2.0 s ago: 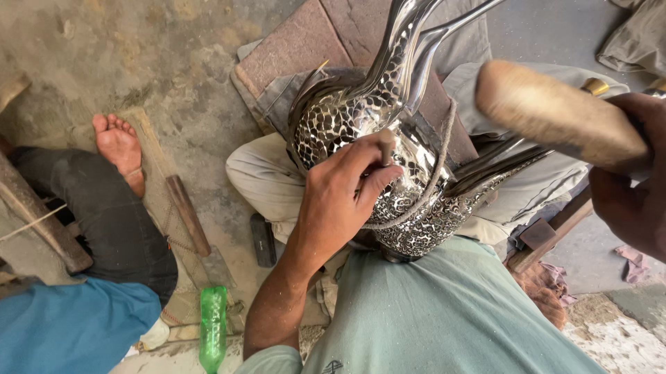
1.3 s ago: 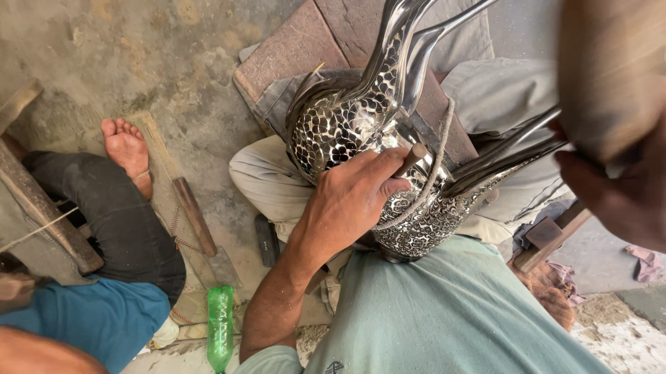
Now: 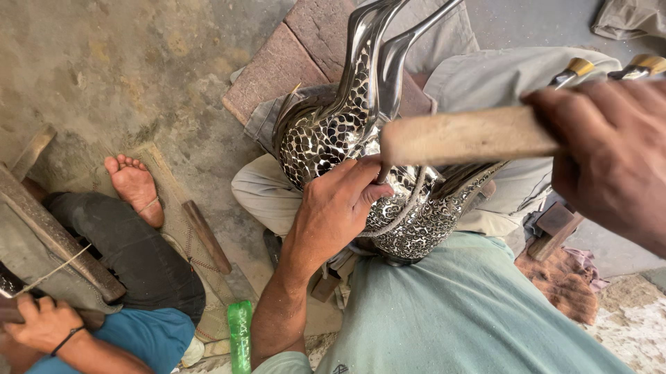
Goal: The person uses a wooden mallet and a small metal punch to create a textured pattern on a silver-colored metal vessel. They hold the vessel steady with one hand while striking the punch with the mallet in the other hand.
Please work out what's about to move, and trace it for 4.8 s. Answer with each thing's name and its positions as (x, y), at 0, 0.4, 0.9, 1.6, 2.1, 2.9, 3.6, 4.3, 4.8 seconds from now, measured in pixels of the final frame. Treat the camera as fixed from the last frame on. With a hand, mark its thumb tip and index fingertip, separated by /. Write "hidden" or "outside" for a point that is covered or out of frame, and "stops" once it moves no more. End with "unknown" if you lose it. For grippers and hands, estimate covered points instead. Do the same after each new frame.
wooden mallet stick: (505, 133) (560, 94) (549, 96) (526, 135) (552, 175) (567, 123) (579, 109) (571, 114) (578, 118)
small metal punch: (383, 172) (383, 168) (384, 167) (379, 176) (416, 185) (385, 181) stops
left hand: (394, 189)/(385, 160) (393, 188)/(387, 156) (393, 190)/(385, 164) (391, 194)/(385, 166) (386, 193)/(412, 176) (385, 203)/(382, 168) (385, 202)/(385, 169) stops
right hand: (559, 144)/(548, 88) (544, 147)/(547, 91) (541, 147)/(554, 91) (544, 161)/(550, 106) (551, 197)/(563, 166) (549, 163)/(564, 125) (525, 167)/(530, 121) (527, 168)/(531, 121) (526, 171)/(525, 133)

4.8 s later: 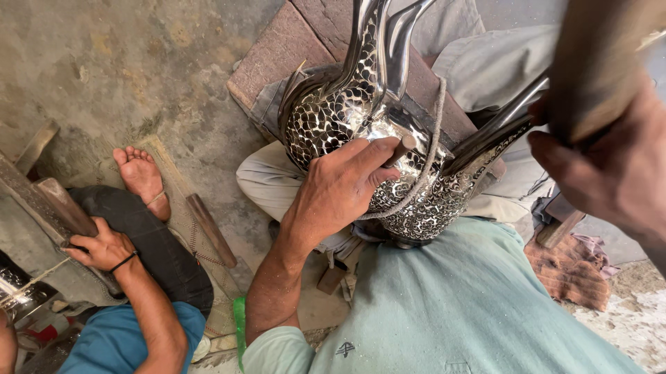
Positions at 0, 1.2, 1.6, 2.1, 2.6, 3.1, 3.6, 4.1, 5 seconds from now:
wooden mallet stick: (598, 78) (549, 123) (492, 146) (294, 248) (263, 299) (278, 320) (321, 324) (350, 211) (288, 167)
small metal punch: (399, 152) (307, 174) (304, 216) hidden hidden hidden (307, 216) hidden hidden
left hand: (396, 174)/(399, 139) (340, 181)/(327, 169) (326, 212)/(318, 208) (337, 206)/(335, 195) (354, 209)/(348, 204) (368, 209)/(359, 202) (330, 212)/(312, 208) (363, 198)/(352, 194) (349, 188)/(334, 193)
right hand: (543, 139)/(543, 98) (558, 156)/(563, 104) (520, 176)/(510, 130) (355, 232)/(275, 228) (257, 285)/(232, 270) (285, 298)/(244, 278) (344, 290)/(283, 277) (428, 199)/(313, 167) (314, 169)/(290, 151)

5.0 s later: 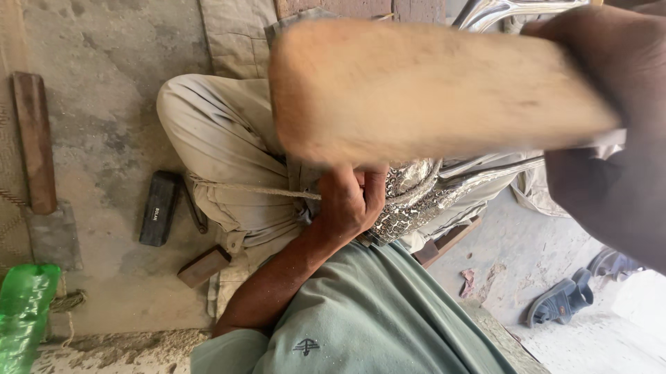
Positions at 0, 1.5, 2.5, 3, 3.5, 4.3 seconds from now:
wooden mallet stick: (468, 91) (455, 125) (454, 137) (430, 142) (499, 111) (546, 58)
left hand: (383, 160)/(366, 157) (381, 163)/(371, 147) (377, 161)/(366, 139) (369, 172)/(365, 163) (383, 144)/(373, 123) (425, 127)/(414, 107)
right hand: (535, 103)/(507, 74) (544, 128)/(536, 106) (530, 132)/(519, 106) (516, 119)/(496, 85) (582, 119)/(566, 83) (607, 82)/(585, 21)

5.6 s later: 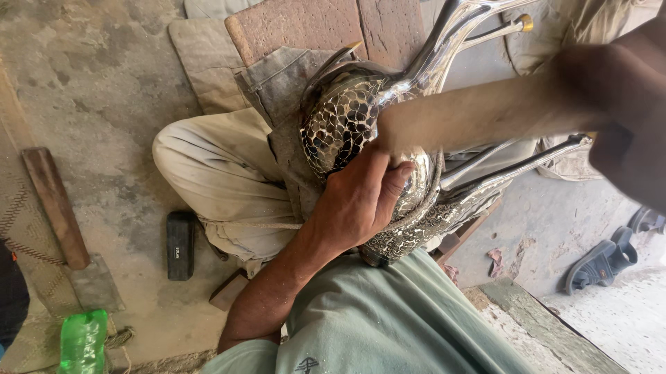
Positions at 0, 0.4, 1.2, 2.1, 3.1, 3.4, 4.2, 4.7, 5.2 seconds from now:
wooden mallet stick: (499, 112) (555, 65) (568, 79) (605, 51) (583, 46) (453, 80) (530, 35) (454, 101) (482, 119)
small metal punch: hidden (397, 151) (399, 149) (392, 146) (387, 142) (385, 142) (382, 141) (368, 151) (354, 162)
left hand: (408, 170)/(400, 156) (408, 170)/(401, 151) (407, 169)/(404, 143) (405, 166)/(397, 148) (404, 159)/(391, 142) (401, 158)/(389, 146) (396, 161)/(389, 135) (397, 161)/(390, 142) (395, 168)/(385, 146)
right hand: (611, 95)/(576, 49) (614, 104)/(583, 63) (589, 104)/(565, 65) (580, 96)/(563, 60) (546, 85)/(514, 51) (511, 89)/(501, 46) (509, 80)/(502, 26) (529, 92)/(513, 49) (563, 125)/(549, 98)

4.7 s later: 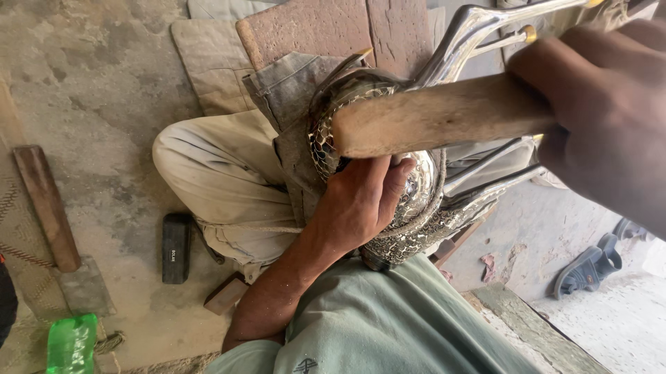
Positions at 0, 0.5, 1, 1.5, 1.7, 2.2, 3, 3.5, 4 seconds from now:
wooden mallet stick: (468, 112) (495, 131) (576, 173) (576, 191) (554, 175) (610, 177) (553, 188) (595, 204) (520, 199)
small metal punch: (382, 160) (369, 170) (354, 182) (464, 164) (466, 169) (470, 172) (469, 177) (468, 182) (459, 183)
left hand: (409, 169)/(402, 150) (407, 176)/(398, 155) (393, 203)/(361, 170) (459, 194)/(470, 150) (458, 195)/(472, 156) (459, 195)/(475, 161) (455, 197)/(478, 168) (455, 196)/(475, 172) (451, 197)/(472, 173)
right hand: (542, 106)/(529, 64) (574, 139)/(562, 113) (526, 220)/(546, 209) (530, 224)/(553, 207) (537, 213)/(569, 192) (562, 216)/(598, 179) (571, 209)/(600, 177) (551, 212)/(584, 193) (540, 216)/(572, 194)

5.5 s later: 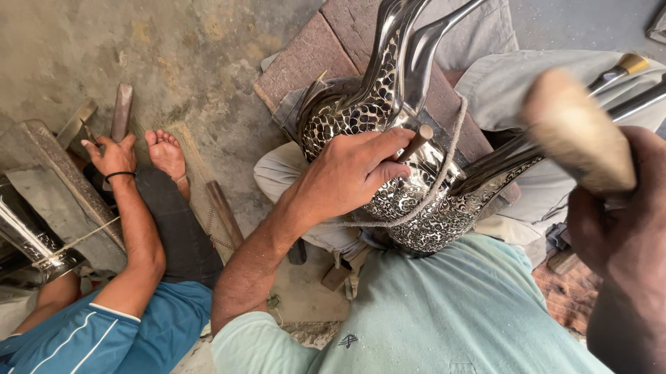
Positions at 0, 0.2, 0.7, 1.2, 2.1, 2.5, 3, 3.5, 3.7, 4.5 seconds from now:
wooden mallet stick: (585, 140) (609, 132) (550, 135) (634, 131) (526, 144) (653, 123) outside outside (653, 204) (472, 164)
small metal punch: (414, 144) (414, 147) (416, 147) (418, 147) (419, 147) (413, 150) (289, 188) (278, 237) (278, 242) (347, 181)
left hand: (411, 170)/(417, 133) (411, 173)/(419, 134) (413, 171)/(420, 138) (412, 170)/(419, 137) (412, 170)/(425, 135) (413, 173)/(417, 140) (324, 194)/(304, 178) (301, 240)/(287, 226) (300, 245)/(286, 230) (363, 200)/(344, 172)
right hand: (584, 180)/(617, 133) (587, 174)/(610, 124) (597, 170)/(593, 115) (582, 169)/(604, 120) (571, 177)/(608, 129) (576, 164)/(622, 115) (609, 214)/(656, 181) (604, 256)/(659, 216) (590, 255)/(635, 231) (521, 180)/(485, 139)

